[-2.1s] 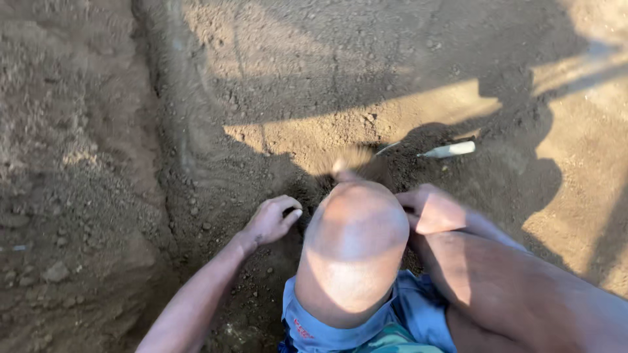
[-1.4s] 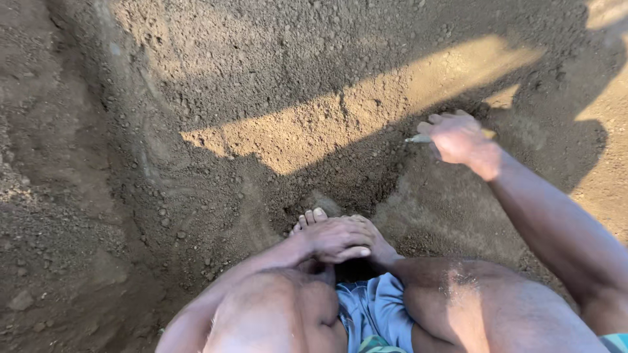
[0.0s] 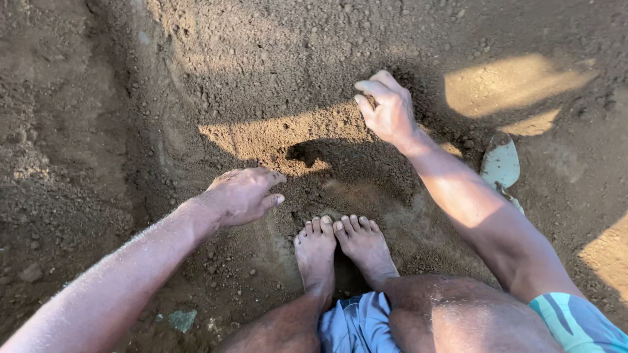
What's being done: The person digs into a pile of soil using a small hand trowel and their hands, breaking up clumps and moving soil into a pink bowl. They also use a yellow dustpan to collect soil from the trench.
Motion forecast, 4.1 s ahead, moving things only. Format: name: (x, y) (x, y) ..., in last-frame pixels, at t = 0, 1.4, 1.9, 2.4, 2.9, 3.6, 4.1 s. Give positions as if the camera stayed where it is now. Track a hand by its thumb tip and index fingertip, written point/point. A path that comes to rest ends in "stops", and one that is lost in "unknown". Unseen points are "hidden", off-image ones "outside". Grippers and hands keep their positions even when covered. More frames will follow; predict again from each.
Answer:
left hand: (286, 197)/(288, 172) (319, 192)/(319, 176) (323, 192)/(323, 178) (326, 188)/(327, 172) (323, 179)/(324, 164) (302, 155)/(302, 139) (246, 151)/(241, 142)
right hand: (359, 98)/(360, 89) (359, 86)/(357, 83) (356, 90)/(353, 90) (422, 81)/(419, 81) (432, 61)/(429, 61) (392, 59)/(391, 60) outside

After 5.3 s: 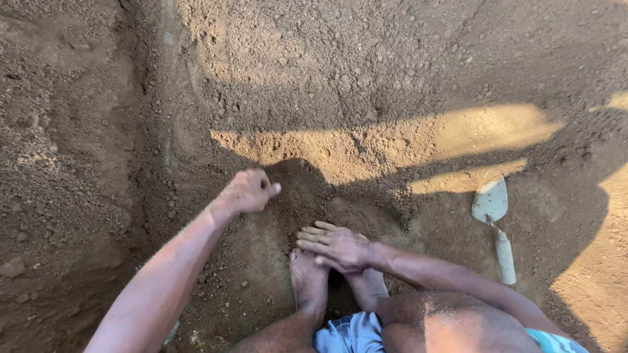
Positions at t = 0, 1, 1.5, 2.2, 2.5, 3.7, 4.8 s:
small metal hand trowel: (494, 224) (494, 224) (502, 206) (244, 283) (296, 182) (300, 231) (338, 224)
left hand: (280, 184)/(269, 197) (300, 200)/(295, 194) (220, 186)/(216, 197) (122, 202)/(145, 212) (138, 214)/(154, 225) (233, 140)/(236, 146) (267, 131)/(256, 134)
right hand: (313, 261)/(295, 239) (397, 199)/(399, 181) (487, 218)/(498, 223) (260, 284)/(264, 276) (296, 196)/(295, 200) (309, 238)/(312, 239) (344, 236)/(344, 238)

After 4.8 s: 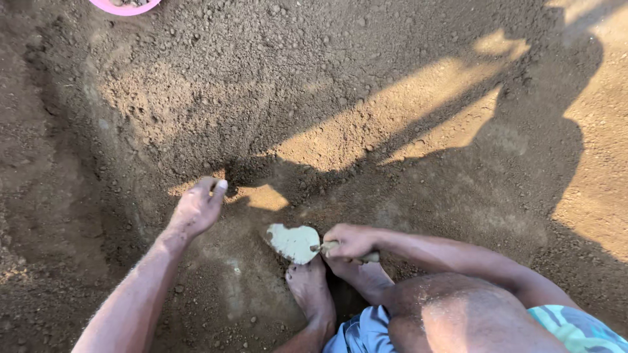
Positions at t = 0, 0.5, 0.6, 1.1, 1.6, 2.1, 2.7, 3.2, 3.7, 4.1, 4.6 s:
small metal hand trowel: (316, 247) (314, 258) (316, 251) (354, 217) stops
left hand: (221, 184)/(215, 188) (248, 181)/(246, 191) (250, 180)/(249, 190) (259, 185)/(258, 192) (266, 184)/(261, 193) (277, 180)/(270, 189) (277, 180)/(269, 192) (288, 183)/(279, 194) (294, 185)/(285, 192) stops
right hand: (327, 256)/(329, 256) (332, 256)/(335, 255) (330, 257)/(334, 256) (329, 258)/(322, 243) (329, 266)/(319, 250) (329, 268)/(322, 253) (331, 268)/(322, 252) (399, 153)/(399, 153) (383, 150)/(387, 149) (381, 159)/(381, 159) (377, 158)/(378, 160)

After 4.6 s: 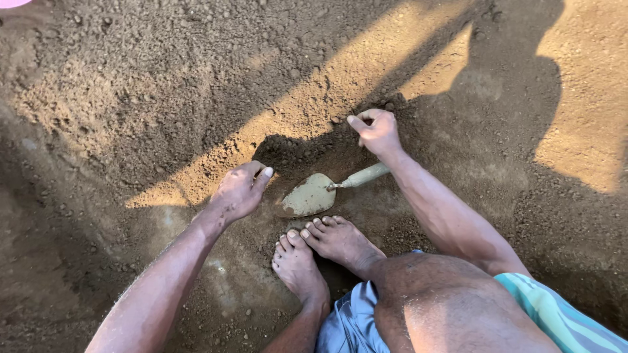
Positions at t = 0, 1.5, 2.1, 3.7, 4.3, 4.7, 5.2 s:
small metal hand trowel: (334, 186) (334, 186) (334, 186) (224, 251) (224, 240) (222, 230) (222, 230)
left hand: (271, 171)/(263, 182) (219, 156)/(215, 153) (217, 180)/(211, 177) (95, 188)/(103, 181) (146, 174)/(138, 168) (158, 179)/(154, 174) (175, 179)/(173, 175)
right hand: (353, 121)/(354, 123) (266, 49)/(266, 53) (151, 88)/(187, 79) (244, 258)/(245, 255) (246, 244)/(253, 242) (298, 240)/(293, 230) (304, 242)/(297, 231)

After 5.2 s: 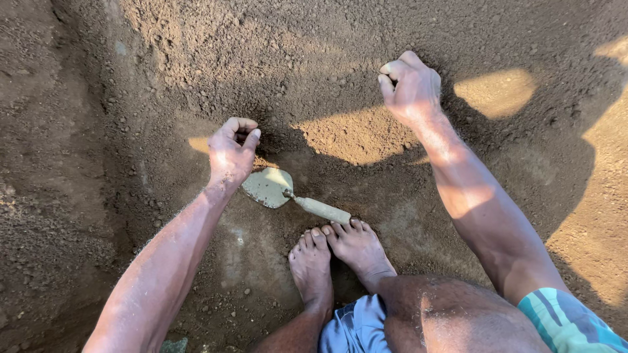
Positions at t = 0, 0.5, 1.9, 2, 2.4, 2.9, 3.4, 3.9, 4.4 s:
left hand: (256, 133)/(255, 130) (264, 131)/(262, 127) (261, 130)/(261, 126) (261, 128)/(259, 125) (273, 130)/(272, 127) (298, 123)/(297, 119) (294, 122)/(293, 119) (293, 122)/(293, 121) (288, 124)/(287, 121)
right hand: (335, 240)/(331, 228) (332, 237)/(328, 225) (412, 40)/(410, 42) (410, 26)/(406, 25) (407, 14)/(405, 13) (399, 12)/(404, 17) (403, 16)/(402, 18) (401, 22)/(394, 18) outside

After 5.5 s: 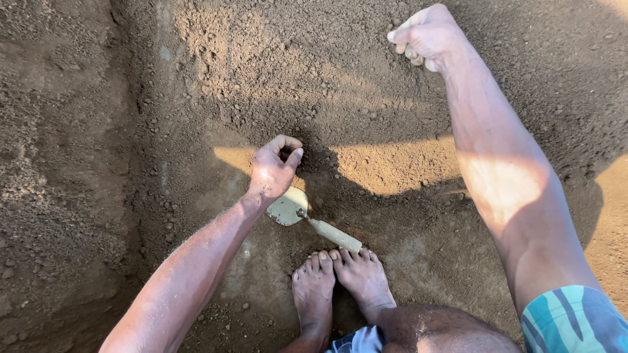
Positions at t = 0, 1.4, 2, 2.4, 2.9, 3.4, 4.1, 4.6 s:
left hand: (300, 152)/(300, 149) (249, 145)/(247, 141) (257, 161)/(250, 153) (259, 163)/(254, 157) (259, 160)/(253, 154) (257, 159)/(252, 153) (257, 159)/(250, 153) (244, 142)/(237, 139)
right hand: (391, 39)/(393, 40) (332, 223)/(332, 220) (294, 137)/(292, 136) (301, 130)/(296, 133) (263, 104)/(263, 104) (262, 106)/(263, 109) (260, 119)/(261, 112) (228, 92)/(228, 93)

